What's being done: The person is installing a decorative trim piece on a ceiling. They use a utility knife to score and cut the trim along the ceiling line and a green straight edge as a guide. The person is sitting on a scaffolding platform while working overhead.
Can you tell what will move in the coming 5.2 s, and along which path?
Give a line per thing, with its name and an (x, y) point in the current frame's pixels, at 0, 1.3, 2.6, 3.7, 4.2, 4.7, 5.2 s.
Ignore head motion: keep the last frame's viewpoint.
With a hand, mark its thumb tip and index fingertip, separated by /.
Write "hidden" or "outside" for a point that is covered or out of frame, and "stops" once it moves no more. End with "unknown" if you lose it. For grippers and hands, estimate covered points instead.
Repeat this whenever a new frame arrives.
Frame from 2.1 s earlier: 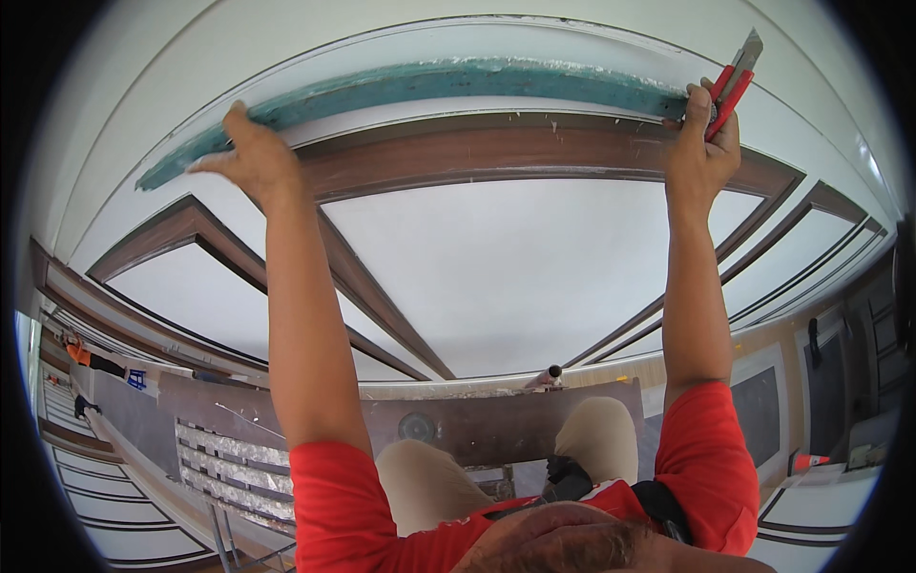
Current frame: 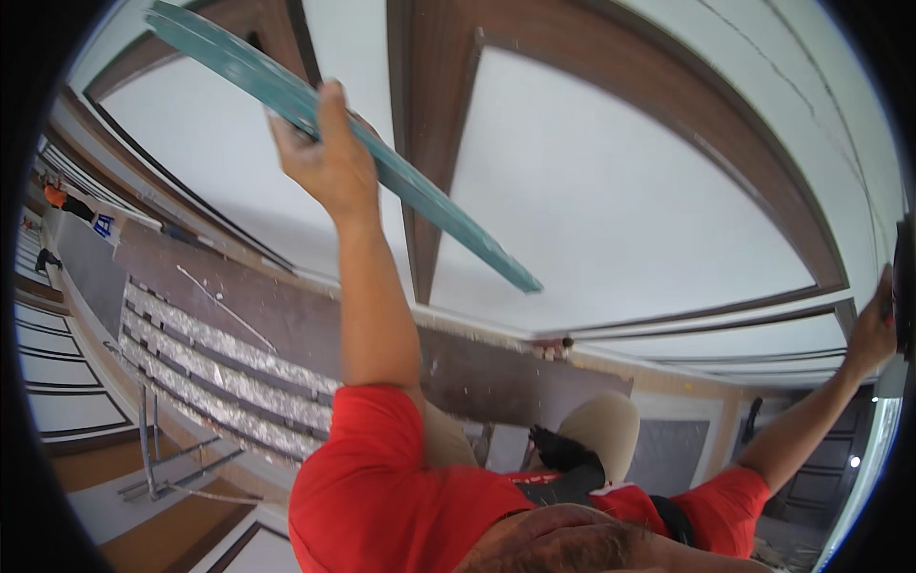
green straight edge: (343, 132) (356, 364) stops
red utility knife: (887, 312) (625, 258) outside outside outside outside outside
left hand: (329, 82)/(316, 95) (314, 336)/(288, 351) (304, 391)/(285, 406) stops
right hand: (868, 269)/(875, 265) (619, 272)/(627, 255) unknown

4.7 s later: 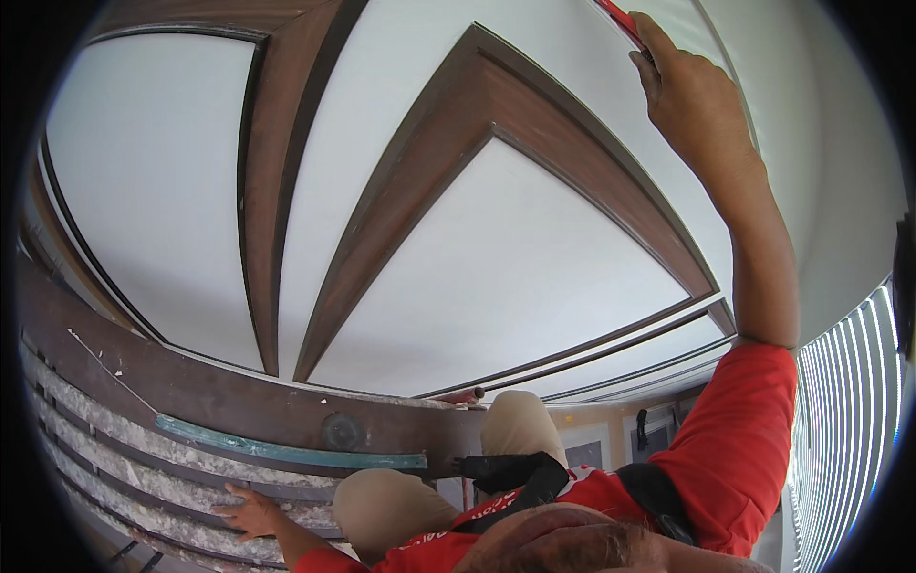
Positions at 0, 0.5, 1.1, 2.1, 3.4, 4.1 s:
red utility knife: (624, 23) (662, 70) outside hidden (597, 1) (689, 98)
right hand: (639, 57)/(641, 21) (684, 111)/(686, 80) outside outside (608, 22)/(620, 6) (696, 122)/(700, 90)

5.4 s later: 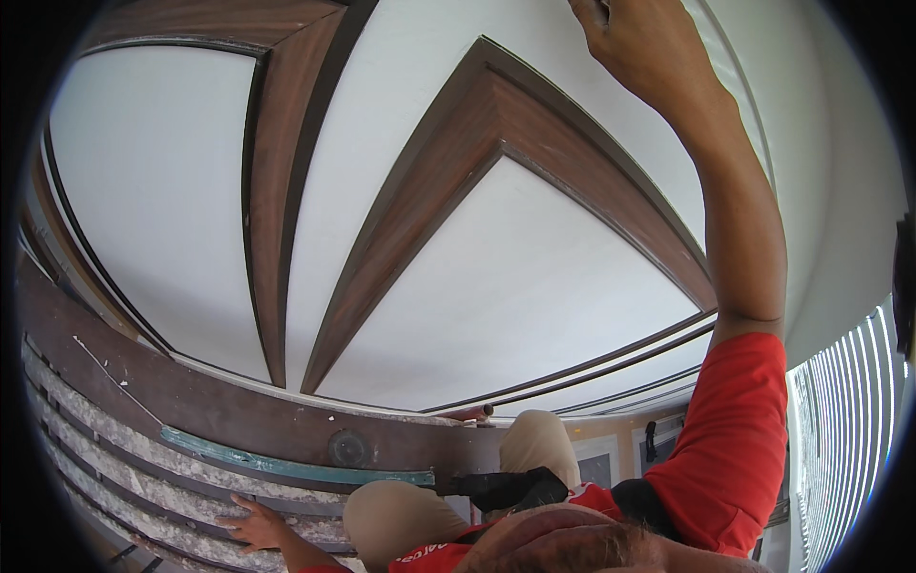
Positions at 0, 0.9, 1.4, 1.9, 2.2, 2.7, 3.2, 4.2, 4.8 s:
red utility knife: (601, 9) (617, 20) (624, 25) (667, 32) hidden hidden hidden (639, 37) (665, 74)
right hand: outside (609, 19)/(622, 14) (643, 57)/(645, 24) (668, 64)/(671, 26) outside outside outside (659, 74)/(662, 47) (685, 112)/(689, 89)

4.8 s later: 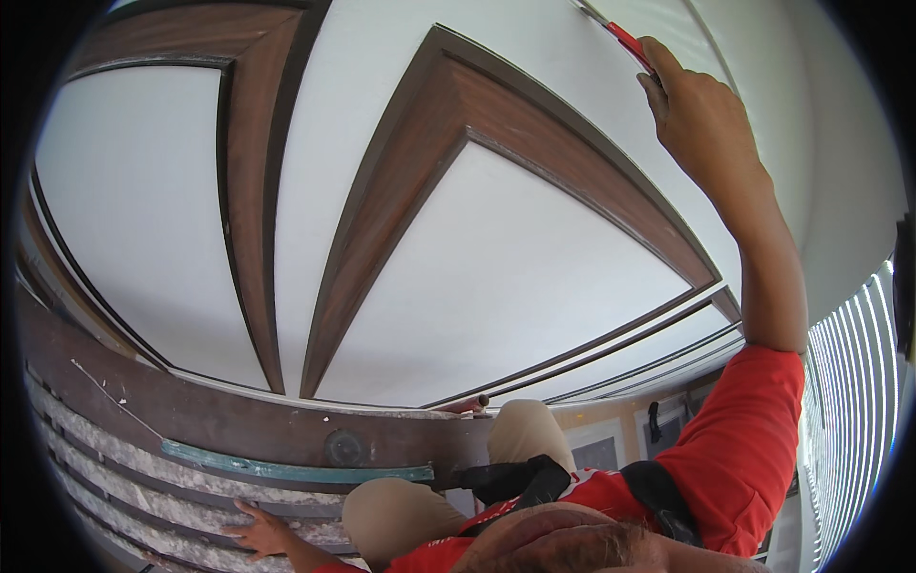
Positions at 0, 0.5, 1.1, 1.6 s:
red utility knife: (628, 43) (658, 51) hidden hidden
right hand: (653, 79)/(655, 57) (670, 81)/(671, 47) outside outside

